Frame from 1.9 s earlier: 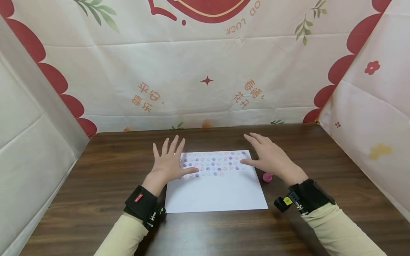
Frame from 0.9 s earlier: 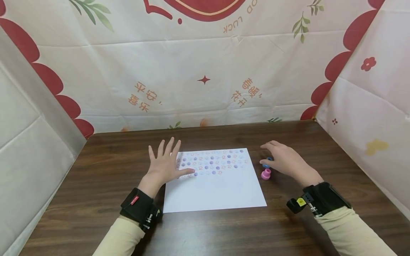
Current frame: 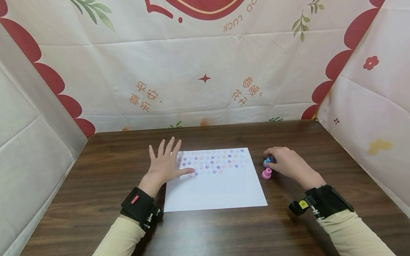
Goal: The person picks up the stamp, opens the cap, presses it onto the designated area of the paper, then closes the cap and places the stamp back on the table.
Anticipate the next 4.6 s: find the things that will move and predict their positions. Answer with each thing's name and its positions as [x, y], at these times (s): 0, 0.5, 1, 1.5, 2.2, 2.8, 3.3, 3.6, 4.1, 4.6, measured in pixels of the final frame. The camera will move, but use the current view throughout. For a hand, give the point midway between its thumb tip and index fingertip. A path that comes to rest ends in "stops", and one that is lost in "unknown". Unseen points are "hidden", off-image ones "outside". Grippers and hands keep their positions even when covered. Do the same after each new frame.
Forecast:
blue stamp: [268, 161] [268, 161] [268, 161] [268, 160] [267, 157] [264, 153] [259, 152] [257, 152] [254, 152] [249, 154]
blue stamp cap: [267, 164] [267, 164] [266, 164] [266, 163] [265, 160] [262, 157] [258, 156] [255, 155] [251, 155] [248, 158]
right hand: [271, 161] [272, 163] [273, 163] [274, 162] [272, 158] [269, 155] [265, 154] [263, 154] [258, 154] [255, 157]

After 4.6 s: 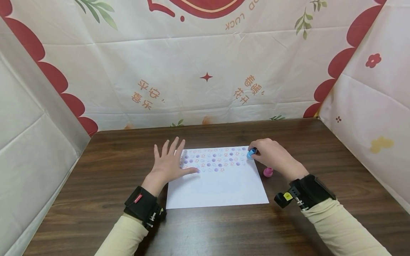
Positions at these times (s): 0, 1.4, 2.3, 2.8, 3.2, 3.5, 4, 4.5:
blue stamp: [251, 153] [243, 151] [232, 152] [226, 152] [222, 154] stops
blue stamp cap: [249, 156] [240, 154] [228, 154] [222, 154] [218, 156] stops
left hand: [197, 154] [203, 151] [210, 148] [217, 152] [223, 154] stops
right hand: [256, 155] [247, 153] [237, 153] [232, 154] [229, 155] stops

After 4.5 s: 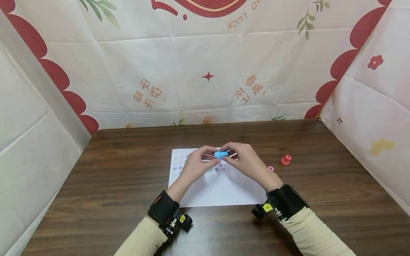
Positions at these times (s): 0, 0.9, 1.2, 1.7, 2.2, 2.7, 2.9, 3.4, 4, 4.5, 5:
blue stamp: [222, 154] [221, 154] [221, 154] [221, 154] [219, 155] [247, 145] [246, 145] [245, 144] [242, 145] [238, 147] [231, 154]
blue stamp cap: [217, 155] [215, 154] [216, 154] [215, 153] [213, 155] [182, 147] [183, 147] [185, 148] stops
left hand: [225, 156] [224, 155] [224, 155] [223, 155] [221, 156] [190, 148] [191, 148] [193, 150] stops
right hand: [228, 156] [228, 156] [228, 156] [228, 156] [227, 157] [254, 147] [253, 146] [252, 145] [249, 145] [244, 146] [237, 155]

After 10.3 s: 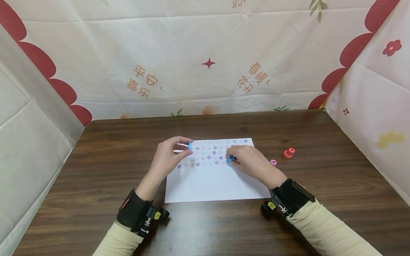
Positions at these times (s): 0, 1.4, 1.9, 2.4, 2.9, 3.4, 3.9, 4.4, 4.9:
blue stamp: [230, 159] [222, 148] [219, 150] [217, 150] [217, 150] [216, 150] [216, 151] [216, 152] [205, 148]
blue stamp cap: [190, 146] [199, 150] [204, 152] [207, 151] [209, 151] [210, 151] [210, 151] [208, 153] [200, 150]
left hand: [198, 148] [208, 151] [213, 153] [216, 152] [218, 152] unknown
right hand: [235, 162] [228, 150] [225, 152] [223, 151] [223, 151] [222, 151] [223, 151] [221, 153] [225, 150]

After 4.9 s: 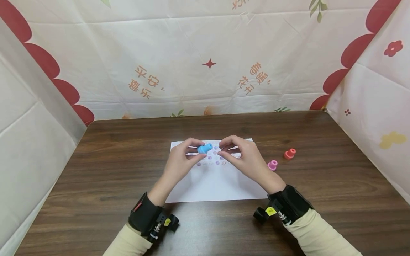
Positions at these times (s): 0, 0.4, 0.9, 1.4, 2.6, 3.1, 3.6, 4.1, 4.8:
blue stamp: [206, 148] [186, 139] [161, 134] [148, 142] [140, 152] [139, 157] [142, 163] stops
blue stamp cap: [201, 150] [184, 143] [160, 139] [150, 145] [144, 155] [143, 160] [143, 166] stops
left hand: [211, 151] [193, 143] [169, 136] [157, 143] [148, 153] [146, 158] [148, 163] stops
right hand: [226, 150] [236, 147] [248, 145] [255, 145] [271, 146] [281, 144] [289, 143] [292, 141] [302, 136]

